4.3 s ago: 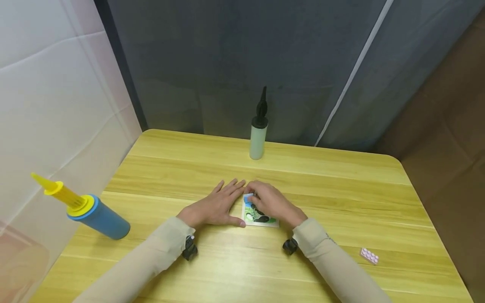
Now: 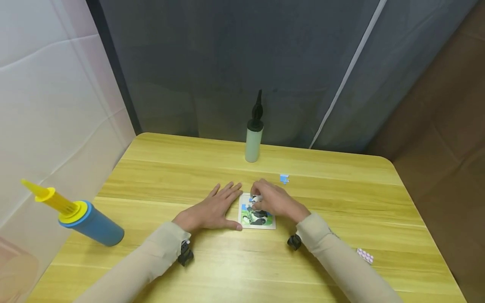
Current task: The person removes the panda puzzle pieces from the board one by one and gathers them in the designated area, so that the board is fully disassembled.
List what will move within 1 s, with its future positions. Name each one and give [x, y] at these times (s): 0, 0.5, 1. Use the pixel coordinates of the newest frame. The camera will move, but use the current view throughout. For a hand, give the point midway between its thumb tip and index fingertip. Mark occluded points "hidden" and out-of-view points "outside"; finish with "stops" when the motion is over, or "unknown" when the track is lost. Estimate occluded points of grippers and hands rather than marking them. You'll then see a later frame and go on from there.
panda forehead puzzle piece: [255, 199] [257, 200] [274, 184]
right hand: [241, 201] [244, 201] [262, 183]

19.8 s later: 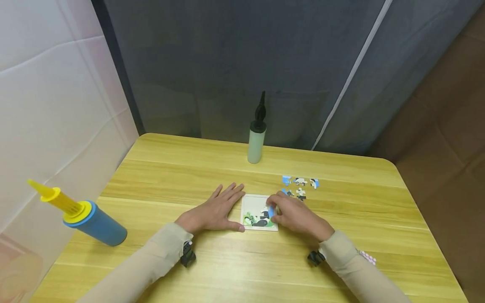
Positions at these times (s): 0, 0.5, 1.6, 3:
panda shoulder and sky puzzle piece: [270, 212] [270, 211] [280, 203] [313, 195]
right hand: [258, 211] [257, 212] [270, 203] [303, 192]

